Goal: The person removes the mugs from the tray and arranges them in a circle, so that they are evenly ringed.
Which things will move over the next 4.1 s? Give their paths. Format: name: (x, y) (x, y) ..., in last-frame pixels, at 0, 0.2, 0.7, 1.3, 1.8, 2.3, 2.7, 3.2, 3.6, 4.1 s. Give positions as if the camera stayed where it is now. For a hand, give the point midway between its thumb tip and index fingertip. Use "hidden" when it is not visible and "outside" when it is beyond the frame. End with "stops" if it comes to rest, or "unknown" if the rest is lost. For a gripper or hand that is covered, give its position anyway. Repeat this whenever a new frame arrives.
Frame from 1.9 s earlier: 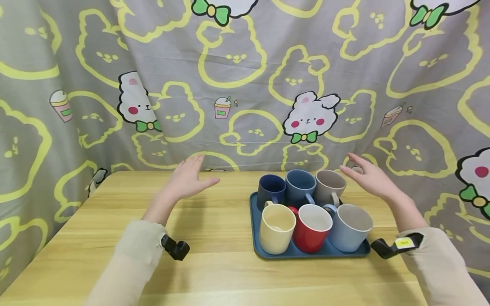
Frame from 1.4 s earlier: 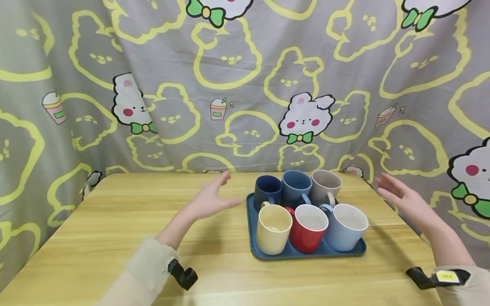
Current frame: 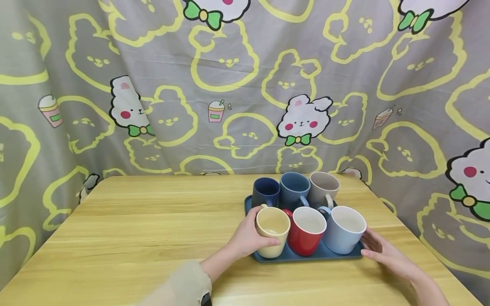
pale yellow mug: (272, 231) (272, 231) (271, 231) (253, 218) (210, 200) (189, 193) (185, 196) stops
left hand: (272, 225) (273, 225) (272, 223) (252, 210) (209, 192) (187, 184) (182, 187) (177, 188) (176, 188) (173, 167)

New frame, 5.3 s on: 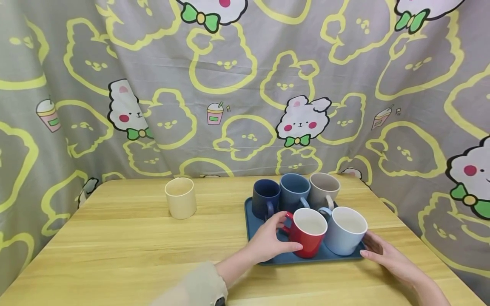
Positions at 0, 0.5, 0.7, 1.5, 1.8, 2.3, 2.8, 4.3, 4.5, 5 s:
red mug with white interior: (308, 233) (308, 234) (309, 233) (309, 232) (309, 234) (306, 230) (291, 233) (171, 226) (155, 226) (143, 215)
left hand: (295, 230) (304, 227) (307, 228) (311, 226) (312, 228) (308, 222) (291, 224) (167, 218) (149, 218) (137, 207)

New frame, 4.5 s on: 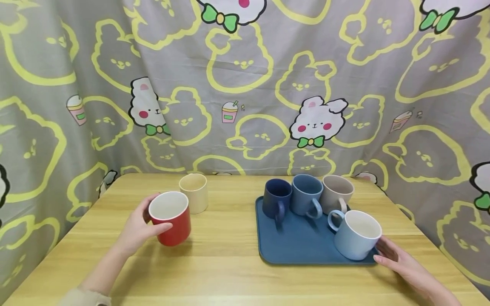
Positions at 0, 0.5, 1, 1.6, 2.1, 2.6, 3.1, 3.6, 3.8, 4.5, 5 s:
red mug with white interior: (171, 218) (159, 208) (163, 204) (164, 203) stops
left hand: (165, 210) (153, 200) (156, 196) (157, 195) (159, 195) (153, 194) (163, 181) (241, 188) (269, 194) (335, 218) (353, 228)

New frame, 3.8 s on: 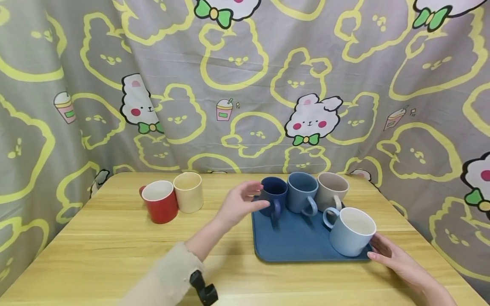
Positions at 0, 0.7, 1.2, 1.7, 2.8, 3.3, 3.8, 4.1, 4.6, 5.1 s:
light blue mug with white interior: (353, 231) (353, 231) (353, 231) (354, 232) (352, 233) (358, 234) (351, 233) (331, 225) (275, 214) (238, 212)
left hand: (265, 193) (330, 216) (348, 226) (355, 226) (354, 226) (358, 227) (351, 226) (329, 217) (274, 207) (237, 206)

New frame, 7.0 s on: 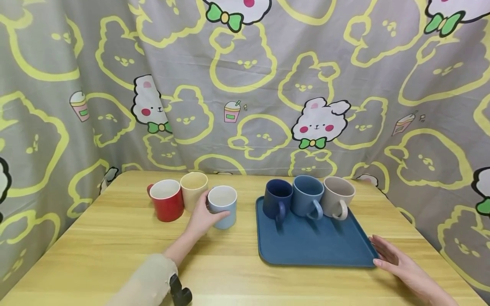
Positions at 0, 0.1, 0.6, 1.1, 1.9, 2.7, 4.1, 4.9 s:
navy blue mug: (278, 199) (278, 199) (278, 199) (278, 199) (278, 199) (278, 199) (279, 202) (261, 203)
left hand: (220, 202) (221, 202) (217, 201) (211, 202) (219, 186) (280, 209) (285, 216) (258, 226)

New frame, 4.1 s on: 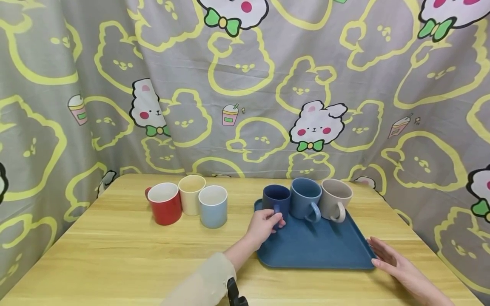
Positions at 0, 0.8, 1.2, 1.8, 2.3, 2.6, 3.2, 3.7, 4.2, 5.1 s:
navy blue mug: (276, 204) (257, 205) (232, 213) (183, 224) (153, 227) stops
left hand: (284, 218) (256, 228) (226, 240) (171, 254) (138, 257) (137, 258) (138, 253) (129, 241) (165, 210) (294, 219)

